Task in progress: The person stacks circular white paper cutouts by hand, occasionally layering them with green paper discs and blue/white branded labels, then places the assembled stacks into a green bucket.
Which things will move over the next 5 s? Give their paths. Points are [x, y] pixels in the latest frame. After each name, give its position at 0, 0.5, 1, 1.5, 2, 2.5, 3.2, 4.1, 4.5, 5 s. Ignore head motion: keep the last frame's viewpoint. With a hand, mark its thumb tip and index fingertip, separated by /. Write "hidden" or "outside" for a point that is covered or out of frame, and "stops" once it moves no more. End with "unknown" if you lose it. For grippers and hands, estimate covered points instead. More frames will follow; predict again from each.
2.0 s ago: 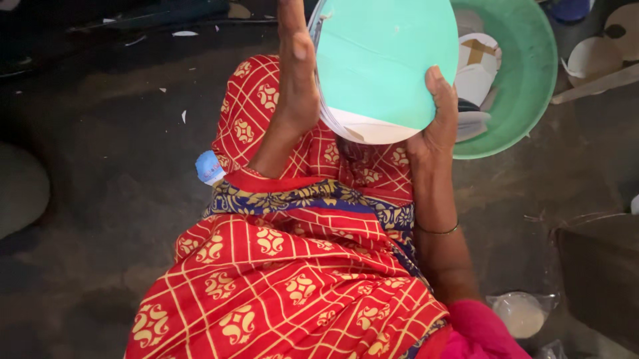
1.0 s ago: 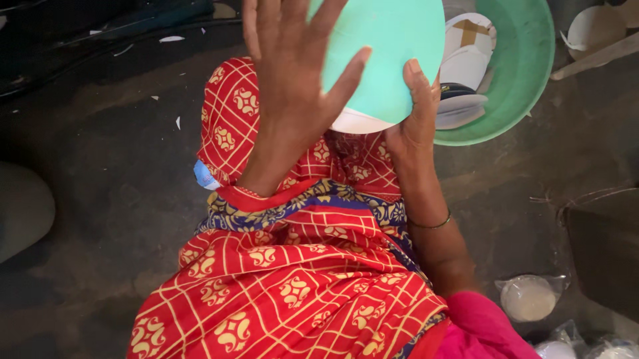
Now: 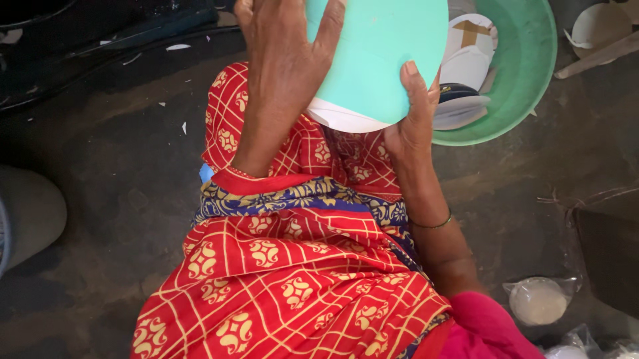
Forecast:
stack of round paper discs: [373, 54] [375, 55] [375, 54] [376, 51] [375, 51] [378, 49] [380, 36] [384, 14] [392, 11] [391, 7]
right hand: [407, 67]/[413, 40] [415, 69]/[414, 44] [413, 70]/[416, 46] [413, 65]/[413, 37] [419, 63]/[416, 39] [421, 62]/[413, 43] unknown

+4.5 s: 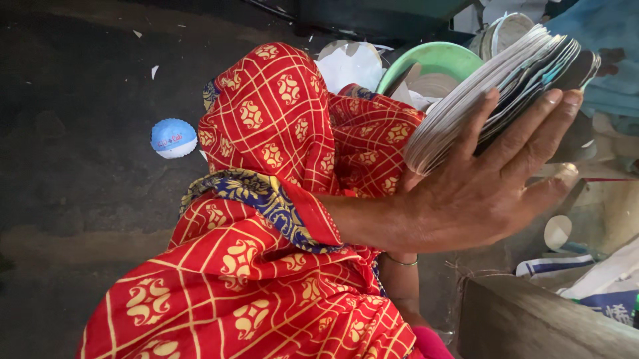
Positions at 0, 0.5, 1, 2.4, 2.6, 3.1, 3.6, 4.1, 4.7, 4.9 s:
stack of round paper discs: [494, 92] [501, 89] [498, 93] [501, 112] [489, 116] [457, 142] [454, 153] [421, 97] [406, 90] [402, 84]
left hand: [543, 188]/[559, 168] [556, 188]/[556, 167] [564, 192]/[562, 158] [505, 101]/[516, 36] [479, 93]/[479, 30] [443, 133]/[441, 107] [319, 17]/[325, 2] [358, 62]/[360, 41] [361, 67]/[373, 51] [369, 70]/[372, 53]

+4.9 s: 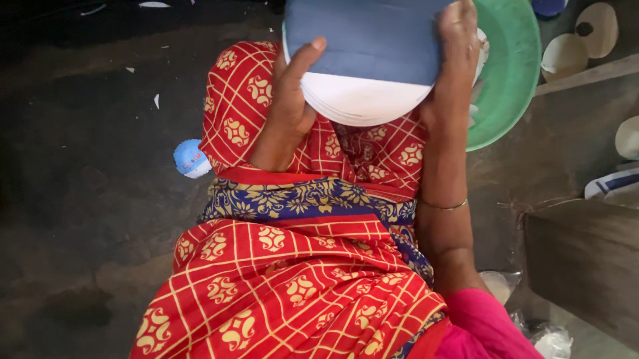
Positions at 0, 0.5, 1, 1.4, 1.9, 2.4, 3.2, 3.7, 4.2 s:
stack of round paper discs: [364, 48] [364, 46] [345, 24] [380, 36] [367, 67] [357, 59] [353, 63] [304, 47] [306, 52]
left hand: [319, 49]/[323, 27] [304, 46]/[319, 38] [305, 59]/[293, 31] [271, 68]/[276, 8] [330, 91]/[322, 49] [306, 76]/[300, 34] [319, 87]/[312, 41] [291, 75]/[257, 17] [271, 68]/[242, 13]
right hand: [450, 24]/outside [469, 24]/outside [377, 60]/[402, 32] [428, 68]/[444, 26] [419, 90]/[436, 24] [500, 48]/[447, 11] [457, 51]/[423, 26] [371, 47]/[376, 27] [353, 58]/[362, 23]

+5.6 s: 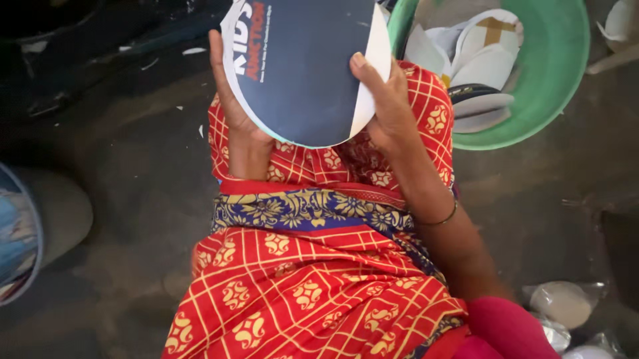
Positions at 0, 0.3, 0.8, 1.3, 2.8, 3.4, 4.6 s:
stack of round paper discs: [308, 62] [319, 65] [291, 82] [303, 83] [344, 58] [361, 52] [386, 54]
left hand: [211, 40]/[252, 15] [216, 43]/[260, 19] [240, 60]/[267, 28] [276, 60]/[294, 31] [301, 69]/[276, 28] [331, 39]/outside [385, 2]/outside
right hand: [356, 61]/[356, 42] [371, 61]/[377, 34] [309, 148]/[307, 149] [317, 143]/[313, 138] [392, 56]/[414, 25] [403, 75]/[410, 40] [418, 74]/[433, 46]

